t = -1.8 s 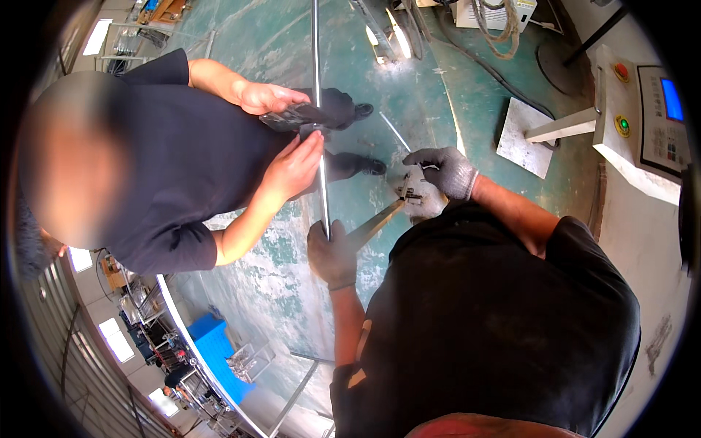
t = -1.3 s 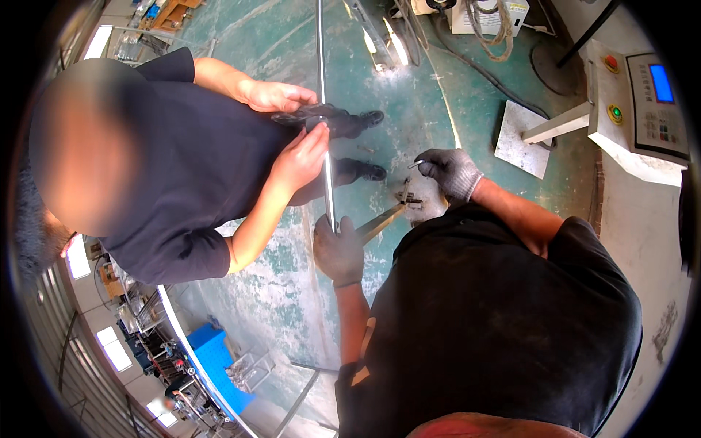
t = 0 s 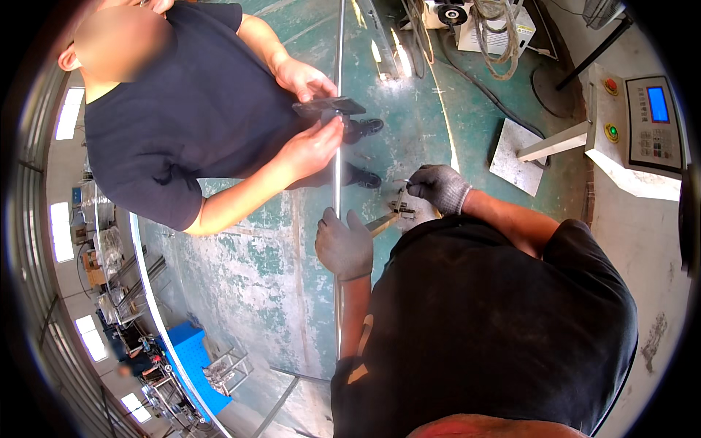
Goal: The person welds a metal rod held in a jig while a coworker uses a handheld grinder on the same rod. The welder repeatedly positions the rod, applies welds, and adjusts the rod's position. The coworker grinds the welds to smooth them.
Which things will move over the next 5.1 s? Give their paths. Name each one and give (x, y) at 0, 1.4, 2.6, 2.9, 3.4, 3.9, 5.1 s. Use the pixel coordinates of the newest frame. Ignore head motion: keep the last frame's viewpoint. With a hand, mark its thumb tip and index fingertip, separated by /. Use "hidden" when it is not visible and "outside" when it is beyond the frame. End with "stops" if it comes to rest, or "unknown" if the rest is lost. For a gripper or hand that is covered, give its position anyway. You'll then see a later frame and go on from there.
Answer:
L-shaped metal hex key: (409, 182) (408, 181) hidden hidden (388, 57) (428, 133) (396, 153)
long shiny metal rod: (337, 148) (336, 152) (320, 155) (317, 157) (325, 138) (332, 127) (334, 159)
left hand: (350, 213)/(335, 216) (349, 214)/(334, 219) (333, 232)/(330, 242) (332, 234)/(330, 244) (336, 234)/(332, 242) (337, 218)/(334, 228) (346, 213)/(334, 220)
right hand: (412, 191)/(412, 186) (410, 189)/(410, 182) (424, 177)/(423, 173) (422, 166)/(419, 163) (377, 32)/(364, 20) (400, 87)/(394, 95) (376, 99)/(362, 110)

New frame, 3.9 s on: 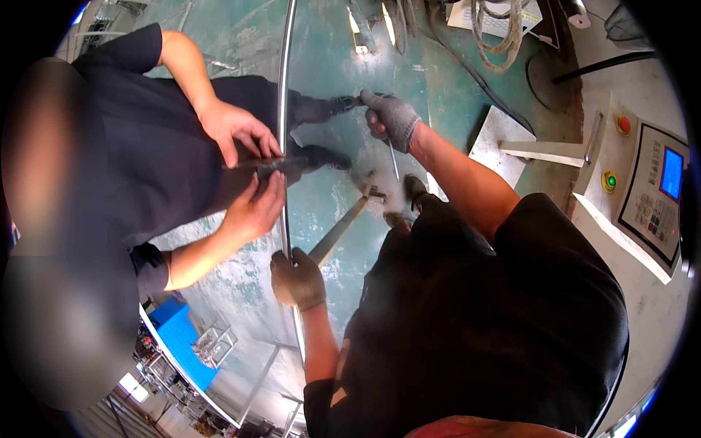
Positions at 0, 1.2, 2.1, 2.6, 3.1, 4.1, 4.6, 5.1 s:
L-shaped metal hex key: (392, 153) (352, 185) (363, 175) (388, 191) (407, 209) (447, 216) (465, 213) hidden
long shiny metal rod: (283, 148) (283, 195) (289, 214) stops
left hand: (292, 251)/(290, 260) (300, 250)/(289, 254) (303, 245)/(291, 249) stops
right hand: (362, 97)/(355, 106) (328, 124)/(311, 137) (331, 116)/(313, 134) (362, 128)/(342, 146) (376, 163)/(367, 170) (419, 178)/(417, 183) (429, 175)/(429, 177) (439, 188)/(441, 189)

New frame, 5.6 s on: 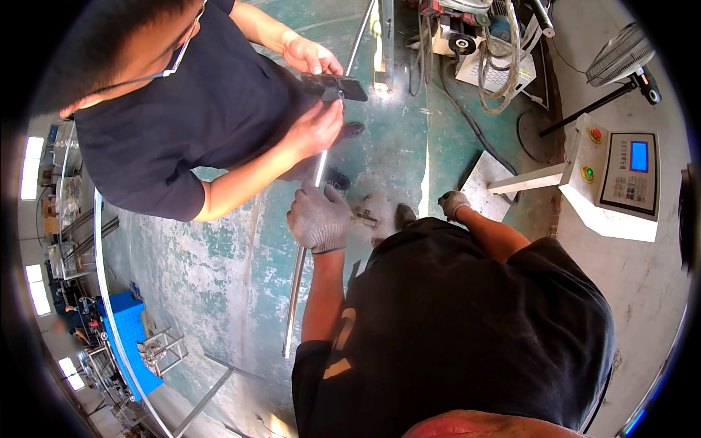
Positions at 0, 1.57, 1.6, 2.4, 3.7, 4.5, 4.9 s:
long shiny metal rod: (323, 157) (311, 134) (311, 135) (324, 116) (325, 115) (328, 112) (330, 107)
left hand: (326, 189)/(311, 187) (304, 201)/(302, 215) (305, 203)/(302, 216) (307, 200)/(303, 208) stops
right hand: (438, 200)/(440, 202) (449, 162)/(453, 168) (448, 163)/(452, 169) (443, 162)/(445, 166) (445, 159)/(447, 163) (448, 162)/(450, 166) (447, 165)/(449, 168)

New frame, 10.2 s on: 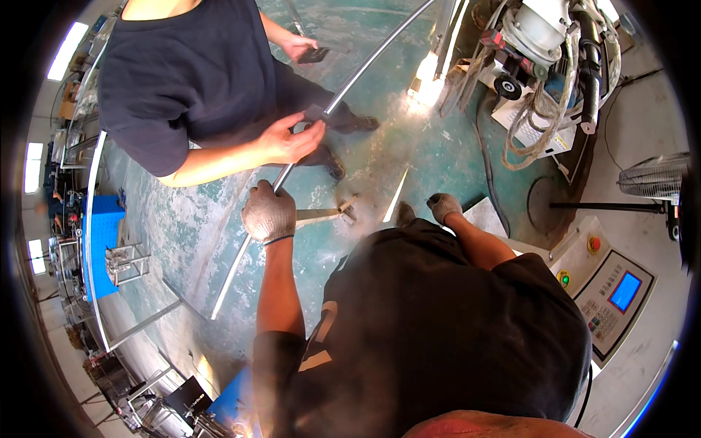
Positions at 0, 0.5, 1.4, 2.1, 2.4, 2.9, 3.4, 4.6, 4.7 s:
L-shaped metal hex key: hidden hidden (454, 125) (466, 77) (416, 164) (378, 132) (377, 100) hidden hidden
long shiny metal rod: (329, 109) (327, 110) (325, 97) (305, 148) (311, 134) (331, 107) stops
left hand: (276, 190)/(270, 192) (276, 191)/(269, 194) (271, 190)/(264, 199) (267, 205)/(264, 213) (276, 188)/(271, 195) (364, 182)/(361, 176) (382, 103)/(383, 106) (335, 66)/(333, 74) (328, 68)/(326, 76)
right hand: (428, 202)/(431, 200) (387, 160)/(389, 155) (475, 90)/(472, 97) (468, 70)/(464, 74) (400, 111)/(400, 110) (380, 131)/(379, 140) (444, 65)/(445, 66) (521, 65)/(520, 66) (523, 63)/(522, 64)

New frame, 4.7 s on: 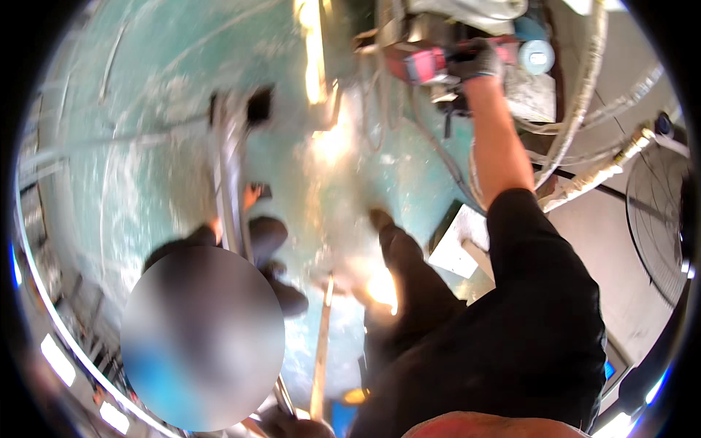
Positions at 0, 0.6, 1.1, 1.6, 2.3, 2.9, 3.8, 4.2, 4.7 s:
L-shaped metal hex key: hidden outside outside outside outside outside (341, 417) (318, 435) hidden
red cordless angle grinder: (462, 59) (372, 214) (341, 277) (333, 312) (279, 352) stops
long shiny metal rod: (235, 230) (288, 349) (300, 418) (301, 395) (305, 434) outside outside (301, 429) (304, 425)
left hand: (256, 398)/(258, 390) outside/(289, 430) outside outside outside outside (309, 434)/(298, 437) (306, 430)/(287, 427) (290, 428)/(272, 422)
right hand: (465, 37)/(464, 37) (373, 181)/(376, 181) (336, 230)/(343, 231) (320, 265)/(325, 274) (329, 307)/(332, 306) outside (326, 421)/(315, 416) outside/(309, 432) (343, 409)/(341, 402)

